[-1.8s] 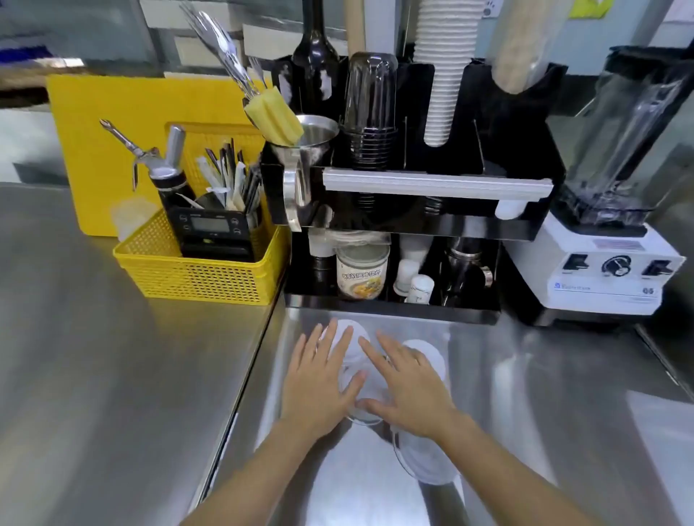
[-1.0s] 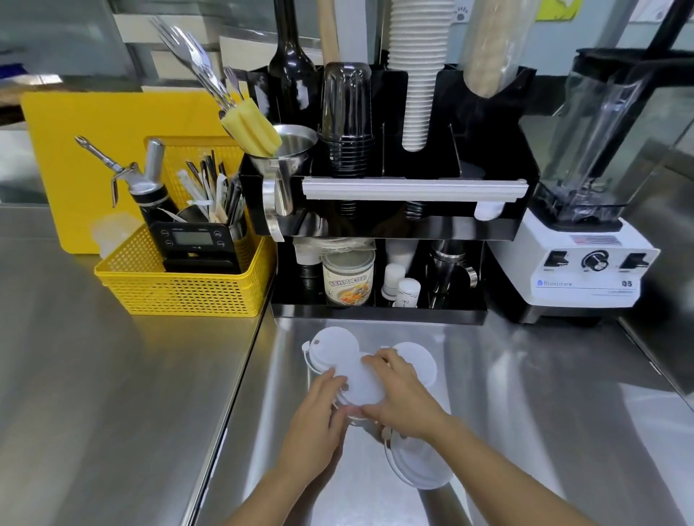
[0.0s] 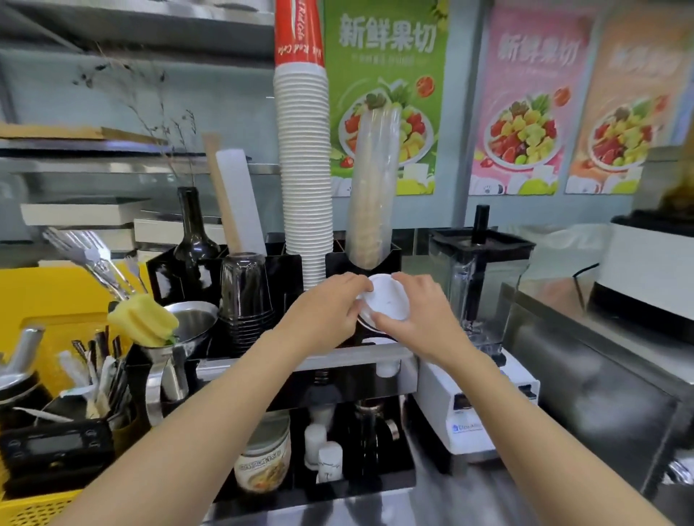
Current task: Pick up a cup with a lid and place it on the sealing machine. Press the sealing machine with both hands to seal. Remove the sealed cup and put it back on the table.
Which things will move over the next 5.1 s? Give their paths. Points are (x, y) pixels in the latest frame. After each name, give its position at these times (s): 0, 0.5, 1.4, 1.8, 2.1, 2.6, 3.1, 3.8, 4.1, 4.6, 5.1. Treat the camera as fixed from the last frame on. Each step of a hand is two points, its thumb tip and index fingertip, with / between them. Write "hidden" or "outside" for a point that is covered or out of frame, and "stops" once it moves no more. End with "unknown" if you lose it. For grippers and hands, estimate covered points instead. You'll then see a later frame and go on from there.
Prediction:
white plastic cup lid: (383, 302) (372, 323) (372, 337) (376, 335) (383, 340) (380, 339) (383, 341) (380, 343) (380, 343) hidden hidden
left hand: (358, 298)/(371, 283) (349, 312)/(366, 311) (361, 316)/(364, 325) (361, 310)/(366, 316) (364, 328)/(360, 340) (362, 330)/(364, 338) (363, 326)/(370, 329) (367, 310)/(373, 301) (340, 360)/(337, 331) outside outside
right hand: (365, 310)/(381, 277) (362, 327)/(370, 303) (391, 343)/(366, 333) (366, 352)/(379, 338) (369, 343)/(387, 341) (384, 343)/(390, 340) (392, 337)/(373, 335) (376, 326)/(365, 295) (389, 353)/(402, 306) outside outside

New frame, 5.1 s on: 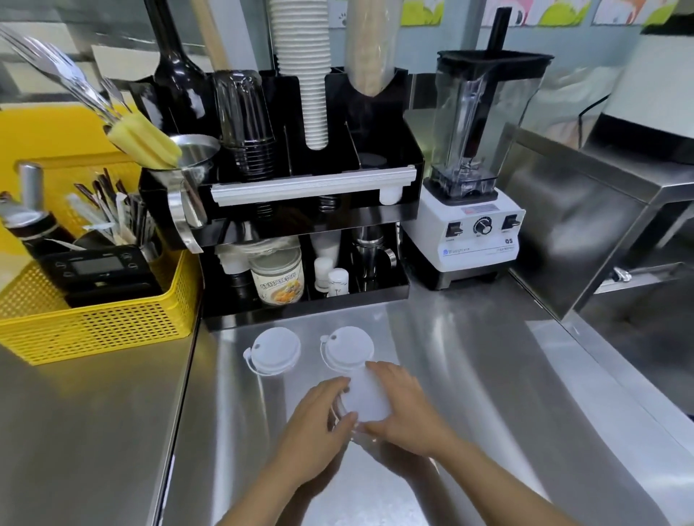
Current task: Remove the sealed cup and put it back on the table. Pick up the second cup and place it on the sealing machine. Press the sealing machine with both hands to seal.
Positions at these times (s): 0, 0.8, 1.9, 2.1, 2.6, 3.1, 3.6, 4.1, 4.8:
white plastic cup lid: (365, 395) (397, 181) (379, 180) (379, 182) (382, 182) (383, 176) (380, 174) stops
left hand: (356, 408)/(352, 373) (393, 181)/(392, 149) (371, 158)/(365, 170) (371, 158)/(364, 173) (373, 166)/(373, 178) (369, 162)/(375, 170) (374, 166)/(369, 172) (372, 160)/(369, 165) (324, 213)/(321, 200)
right hand: (349, 422)/(361, 359) (381, 192)/(389, 144) (384, 178)/(380, 167) (387, 177)/(383, 172) (400, 172)/(369, 167) (396, 167)/(372, 166) (377, 180)/(390, 180) (370, 172)/(395, 174) (354, 227)/(355, 210)

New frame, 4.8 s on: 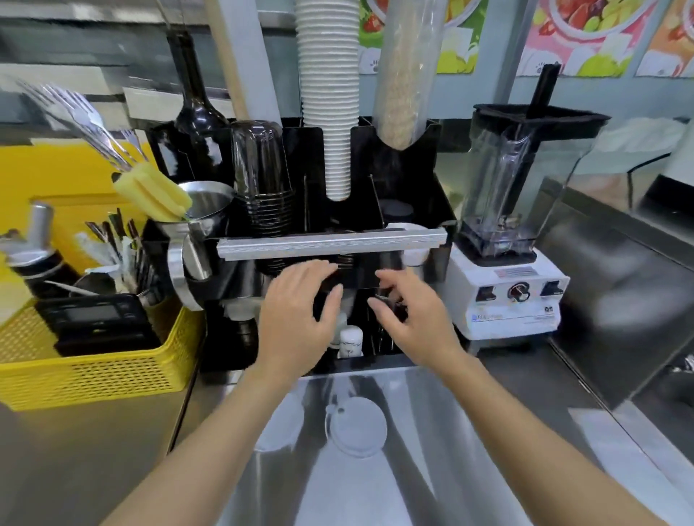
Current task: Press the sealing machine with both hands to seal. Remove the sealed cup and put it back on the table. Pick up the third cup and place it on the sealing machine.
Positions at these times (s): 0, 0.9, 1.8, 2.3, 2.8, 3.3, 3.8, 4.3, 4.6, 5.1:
white plastic cup lid: (357, 426) (356, 392) (417, 177) (408, 212) (408, 226) stops
white plastic cup lid: (278, 423) (278, 423) (278, 423) (278, 423) (278, 423) (278, 423) (278, 423) (278, 423) (282, 421) (287, 403)
left hand: (337, 284)/(335, 266) (350, 407)/(342, 368) (393, 181)/(406, 155) (390, 213)/(393, 211) (387, 221)/(382, 231) (391, 219)/(389, 226) (324, 227)/(321, 201) (267, 390)/(254, 363) (267, 423)/(254, 396) (266, 405)/(259, 376)
right hand: (371, 299)/(374, 276) (350, 414)/(361, 362) (407, 196)/(411, 163) (407, 225)/(402, 202) (424, 231)/(415, 225) (425, 232)/(411, 223) (390, 205)/(389, 188) (290, 405)/(289, 361) (276, 441)/(280, 385) (266, 422)/(278, 369)

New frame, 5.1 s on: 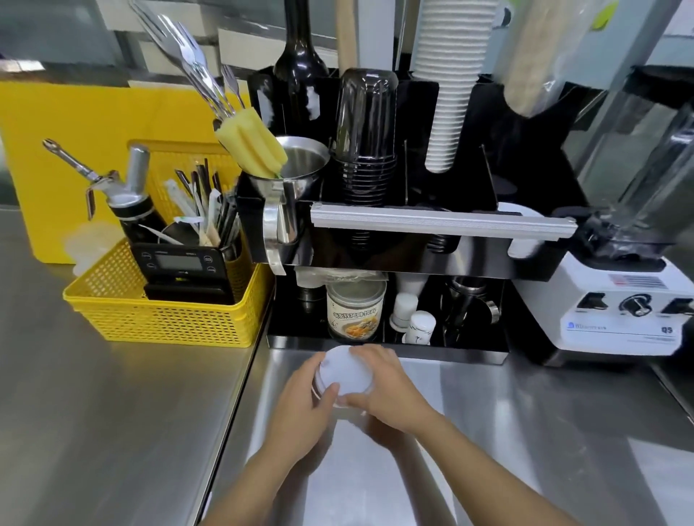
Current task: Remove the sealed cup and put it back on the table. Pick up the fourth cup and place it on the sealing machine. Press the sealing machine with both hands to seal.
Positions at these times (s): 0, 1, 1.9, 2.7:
white plastic cup lid: (345, 375) (539, 169) (497, 214) (499, 216)
left hand: (336, 379)/(330, 348) (552, 148)/(554, 129) (512, 189)/(489, 193) (512, 192)/(499, 206)
right hand: (334, 396)/(347, 343) (549, 172)/(561, 130) (510, 213)/(499, 182) (510, 215)/(549, 212)

